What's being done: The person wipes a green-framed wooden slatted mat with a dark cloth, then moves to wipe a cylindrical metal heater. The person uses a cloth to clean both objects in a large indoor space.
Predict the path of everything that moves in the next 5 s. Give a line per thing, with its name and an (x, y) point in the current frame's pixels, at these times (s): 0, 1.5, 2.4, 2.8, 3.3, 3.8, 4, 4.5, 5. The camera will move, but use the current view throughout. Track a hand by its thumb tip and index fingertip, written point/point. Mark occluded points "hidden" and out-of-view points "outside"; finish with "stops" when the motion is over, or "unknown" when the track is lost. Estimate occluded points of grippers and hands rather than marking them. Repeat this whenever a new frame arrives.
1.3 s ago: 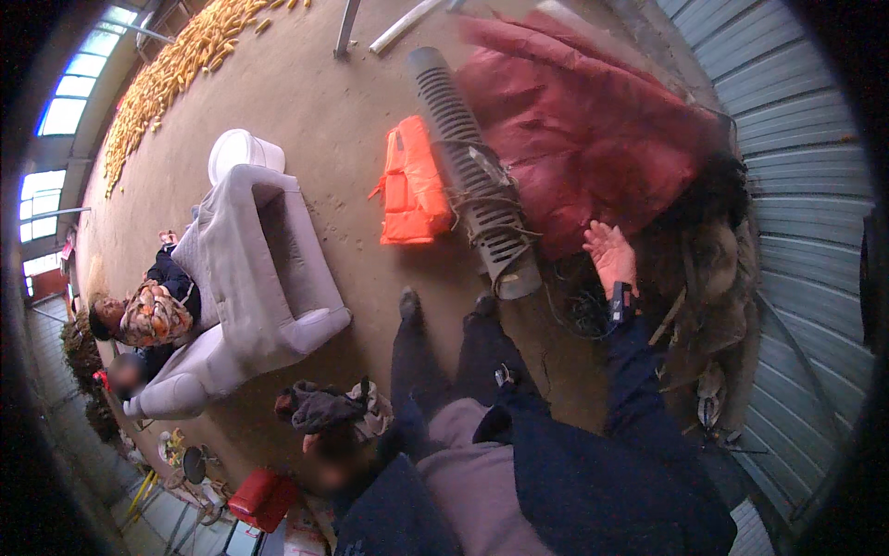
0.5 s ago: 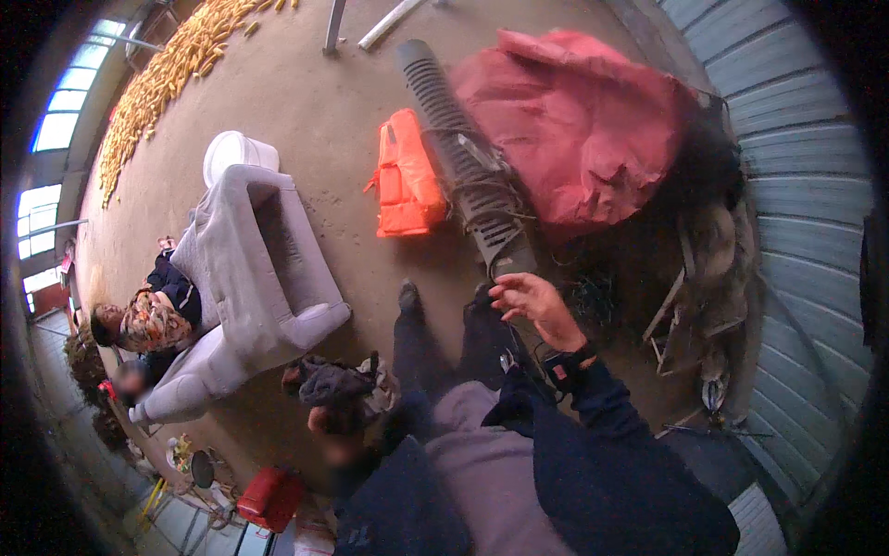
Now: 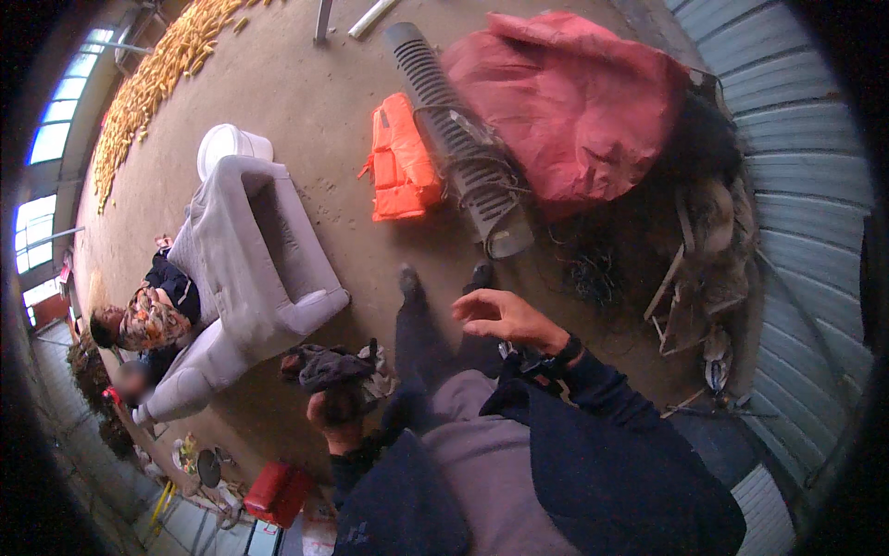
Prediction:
dark and grey cloth bundle: (338, 371) (366, 317) (467, 299) (493, 297) (506, 286) (502, 284) (501, 282) (521, 300) (533, 253)
left hand: (317, 405)/(325, 378) (346, 353)/(356, 304) (375, 388)/(397, 345) (368, 382)/(384, 348) (326, 392)/(336, 370) (270, 380)/(281, 363) (252, 369)/(261, 354) (229, 319)/(240, 305) (222, 283)/(236, 270)
right hand: (467, 329)/(456, 308) (359, 357)/(380, 291) (501, 327)/(478, 298) (521, 312)/(499, 287) (542, 303)/(524, 282) (548, 318)/(537, 296) (541, 330)/(533, 309) (551, 347)/(545, 331) (568, 303)/(561, 297)

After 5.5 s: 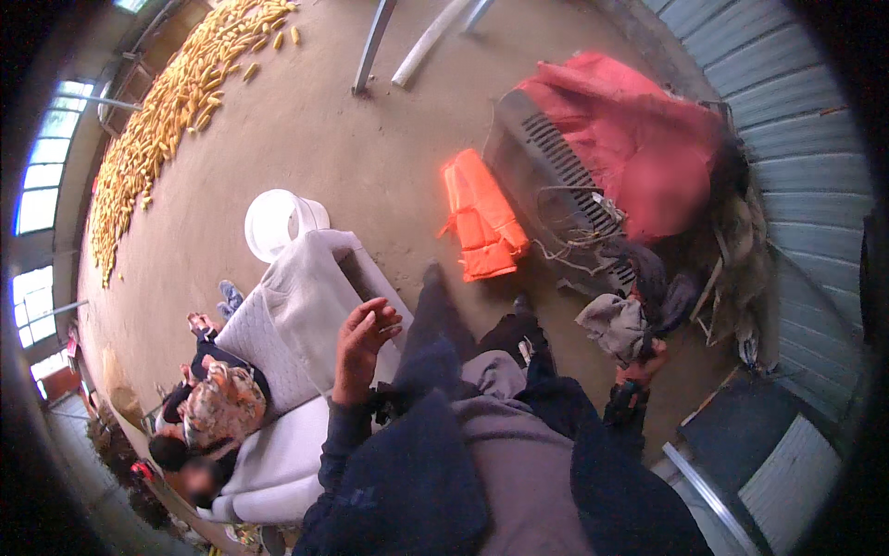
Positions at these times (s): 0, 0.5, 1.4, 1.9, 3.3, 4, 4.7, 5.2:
dark and grey cloth bundle: (636, 303) (605, 312) (632, 328) (617, 363) (629, 343) (639, 340) (625, 346) (589, 351)
long slotted heater wrapped with rope: (556, 192) (556, 192) (556, 192) (556, 192) (561, 212) (559, 219) (518, 233) (481, 230)
left hand: (371, 315)/(384, 301) (326, 276)/(343, 265) (421, 215)/(434, 211) (455, 173)/(461, 178) (489, 87)/(486, 84) (483, 88)/(477, 92) (426, 136)/(423, 142) (389, 128)/(386, 132)
right hand: (651, 344)/(649, 335) (626, 352)/(620, 344) (639, 362)/(632, 347) (621, 389)/(619, 377) (635, 356)/(635, 354) (649, 347)/(642, 344) (631, 357)/(627, 352) (598, 362)/(593, 358)

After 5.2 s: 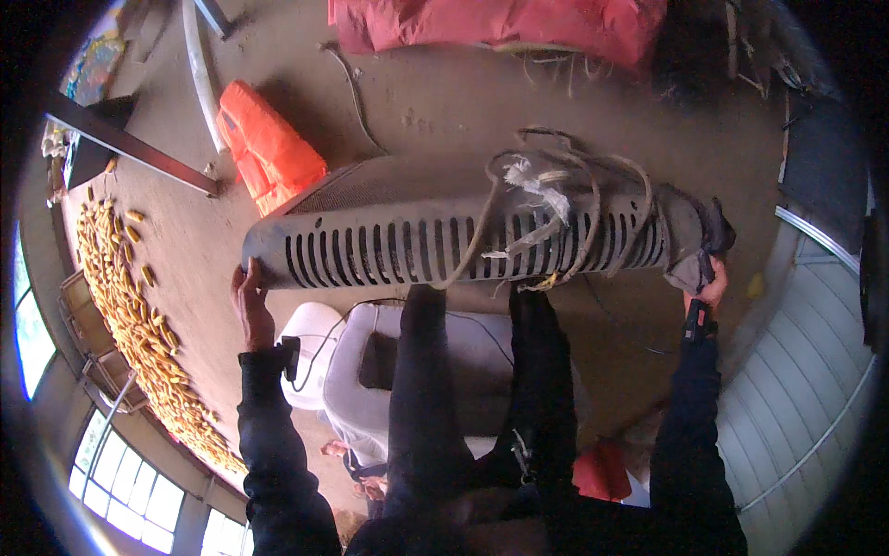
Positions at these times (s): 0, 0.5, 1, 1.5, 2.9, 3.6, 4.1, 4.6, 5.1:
dark and grey cloth bundle: (699, 245) (698, 263) (696, 259) (698, 268) (692, 264) (671, 199) (680, 242) (662, 180) (677, 239)
long slotted heater wrapped with rope: (472, 229) (492, 243) (524, 244) (533, 243) (495, 206) (501, 218) (505, 227) (504, 221) (498, 225)
left hand: (246, 260)/(253, 255) (234, 255)/(240, 247) (224, 253)/(224, 243) (216, 247)/(216, 232) (330, 210)/(313, 192) (337, 221)/(327, 197) stops
right hand: (718, 257)/(708, 251) (715, 270)/(706, 261) (708, 269)/(702, 257) (715, 285)/(711, 265) (677, 276)/(713, 262) (667, 196)/(679, 187) (672, 255)/(691, 243) (659, 186)/(672, 178) (668, 249)/(690, 242)

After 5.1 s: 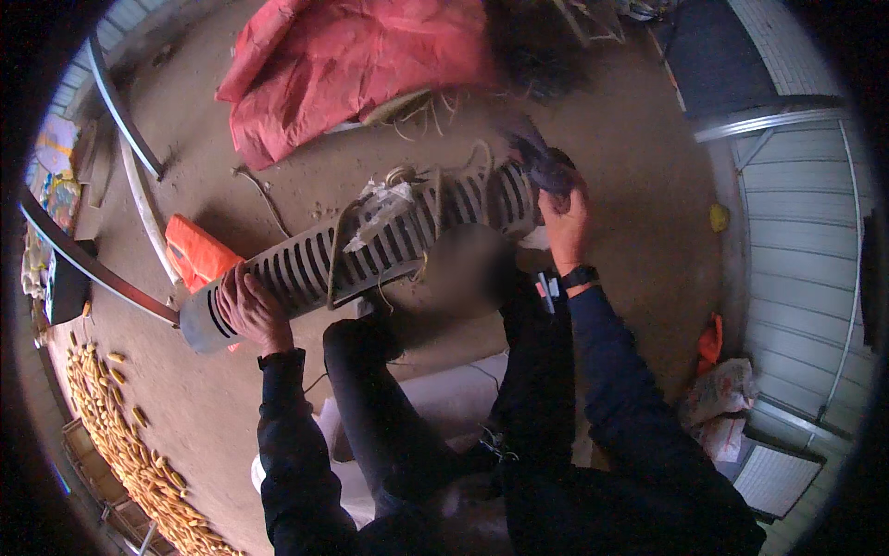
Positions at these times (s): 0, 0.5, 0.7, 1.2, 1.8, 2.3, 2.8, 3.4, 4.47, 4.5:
dark and grey cloth bundle: (546, 172) (556, 179) (561, 180) (551, 175) (544, 175) (533, 195) (535, 222) (546, 220) (491, 172) (501, 170)
right hand: (542, 185)/(561, 167) (554, 202)/(569, 194) (563, 209)/(572, 205) (552, 197)/(572, 182) (557, 198)/(574, 183) (546, 219)/(566, 201) (539, 242)/(553, 230) (550, 234)/(560, 220) (513, 159)/(508, 145) (518, 160)/(513, 145)

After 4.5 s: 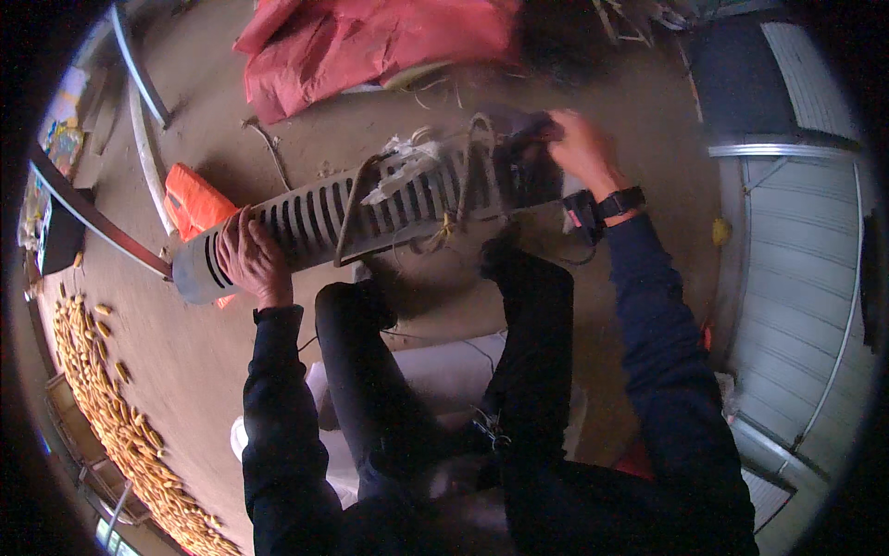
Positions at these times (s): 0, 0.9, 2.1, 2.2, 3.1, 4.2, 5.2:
dark and grey cloth bundle: (525, 146) (471, 160) (535, 166) (565, 165) (534, 203) (580, 215) (512, 239)
right hand: (545, 138)/(540, 123) (502, 168)/(487, 146) (566, 194)/(561, 161) (570, 199)/(571, 167) (528, 231)/(544, 209) (575, 205)/(589, 203) (510, 224)/(525, 217)

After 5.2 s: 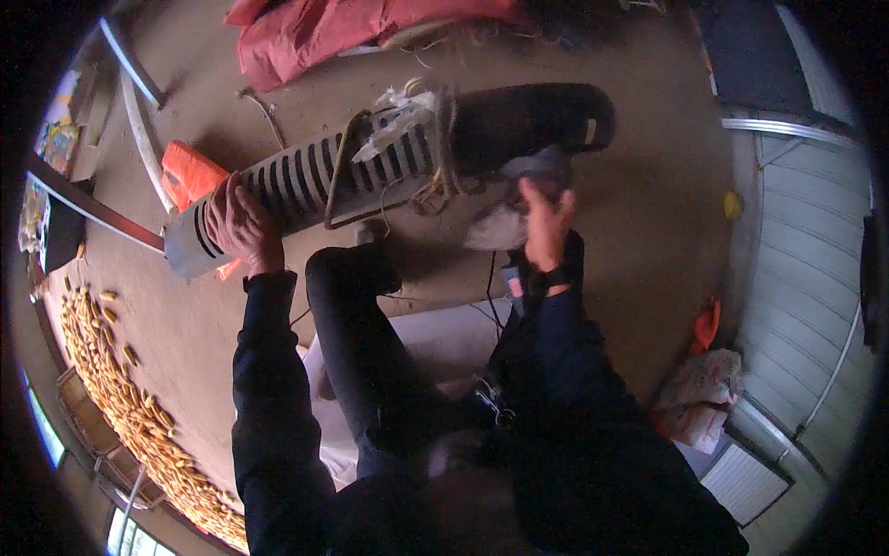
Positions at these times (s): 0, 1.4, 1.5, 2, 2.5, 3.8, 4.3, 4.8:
dark and grey cloth bundle: (521, 197) (507, 149) (524, 149) (519, 146) (517, 119) (536, 167) (487, 266) (495, 259)
left hand: (241, 189)/(236, 175) (242, 188)/(237, 176) (245, 182)/(240, 170) (244, 183)/(239, 170) (245, 186)/(238, 172) (277, 207)/(269, 187) (430, 222)/(423, 200) (423, 198)/(410, 178)
right hand: (518, 182)/(534, 174) (499, 142)/(515, 135) (509, 138)/(525, 130) (509, 131)/(526, 123) (511, 105)/(533, 94) (562, 149)/(552, 130) (509, 254)/(501, 236) (515, 251)/(503, 237)

